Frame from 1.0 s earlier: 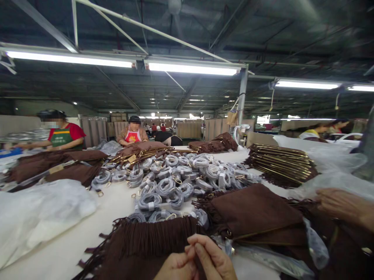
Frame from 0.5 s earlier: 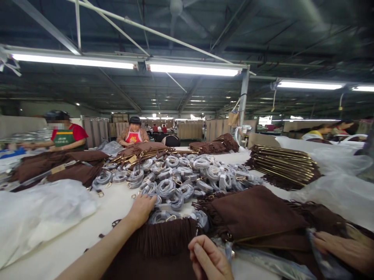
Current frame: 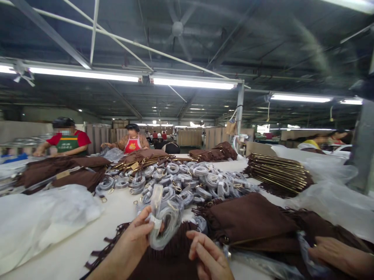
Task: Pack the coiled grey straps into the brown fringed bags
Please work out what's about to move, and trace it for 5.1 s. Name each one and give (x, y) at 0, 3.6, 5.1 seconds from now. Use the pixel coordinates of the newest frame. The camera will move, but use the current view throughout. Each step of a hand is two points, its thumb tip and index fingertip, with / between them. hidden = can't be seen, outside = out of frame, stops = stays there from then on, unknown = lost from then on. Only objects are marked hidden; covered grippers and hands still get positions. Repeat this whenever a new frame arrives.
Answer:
coiled grey strap: (164, 223) outside hidden
left hand: (156, 222)/(161, 206) (198, 264)/(201, 262) unknown
right hand: (196, 243)/(189, 251) (207, 241)/(208, 254) (217, 229)/(211, 238)

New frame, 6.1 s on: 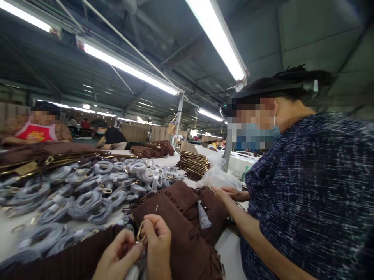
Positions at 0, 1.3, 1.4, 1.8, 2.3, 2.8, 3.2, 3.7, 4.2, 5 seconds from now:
coiled grey strap: (137, 266) (92, 261) (89, 261) (99, 266) outside outside outside outside outside outside

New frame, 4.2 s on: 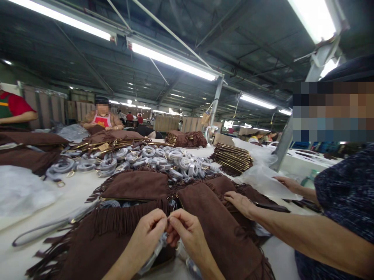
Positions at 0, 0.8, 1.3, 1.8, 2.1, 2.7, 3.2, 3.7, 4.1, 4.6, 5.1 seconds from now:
coiled grey strap: (154, 254) (154, 256) (156, 254) (155, 253) (154, 254) (156, 253) (163, 246) (147, 242) (163, 198) (180, 190) (172, 207)
left hand: (166, 219)/(163, 234) (166, 223)/(161, 238) (166, 224)/(160, 240) (167, 225)/(165, 241) (167, 225)/(165, 240) (167, 223)/(164, 239) (167, 226)/(163, 242) (132, 192)/(136, 189) (121, 188)/(127, 186) (125, 192)/(132, 192) (138, 199)/(146, 200)
right hand: (169, 217)/(168, 226) (170, 223)/(174, 237) (168, 225)/(171, 240) (169, 222)/(171, 236) (169, 222)/(171, 235) (169, 219)/(169, 231) (168, 224)/(169, 238) (135, 275)/(130, 263) (158, 187)/(156, 181) (184, 167)/(183, 167) (180, 182)/(176, 183)

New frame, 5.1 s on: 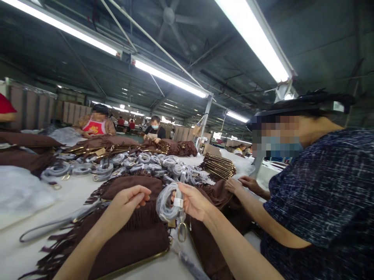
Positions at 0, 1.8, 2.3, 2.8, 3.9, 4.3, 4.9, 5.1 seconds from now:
coiled grey strap: (170, 203) hidden hidden (156, 258) (158, 258) (159, 258) outside outside

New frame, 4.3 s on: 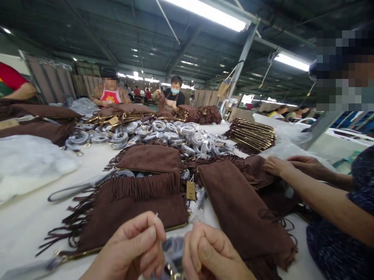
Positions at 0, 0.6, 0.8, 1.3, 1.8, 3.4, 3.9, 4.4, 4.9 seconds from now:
coiled grey strap: (171, 257) outside outside outside outside stops
brown fringed bag: (134, 208) (134, 208) (134, 208) (137, 205) stops
left hand: (157, 230)/(157, 247) (176, 264)/(183, 278) (174, 257)/(187, 241) (132, 213)/(127, 224) (131, 199)/(132, 207) (161, 205)/(169, 203) (170, 199)/(168, 192) (163, 196)/(168, 193) (161, 198)/(170, 194)
right hand: (196, 238)/(191, 274) (168, 276)/(166, 279) outside outside (169, 215)/(166, 226) (169, 216)/(167, 214) (172, 215)/(175, 217) (170, 214)/(171, 219) (163, 217)/(156, 204)

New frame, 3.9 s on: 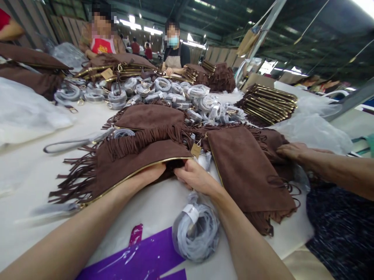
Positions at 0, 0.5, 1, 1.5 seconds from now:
left hand: (173, 160)/(172, 153) (167, 156)/(172, 154) stops
right hand: (176, 173)/(179, 174) (174, 172)/(175, 176) (166, 174)/(159, 162) (169, 178)/(166, 176)

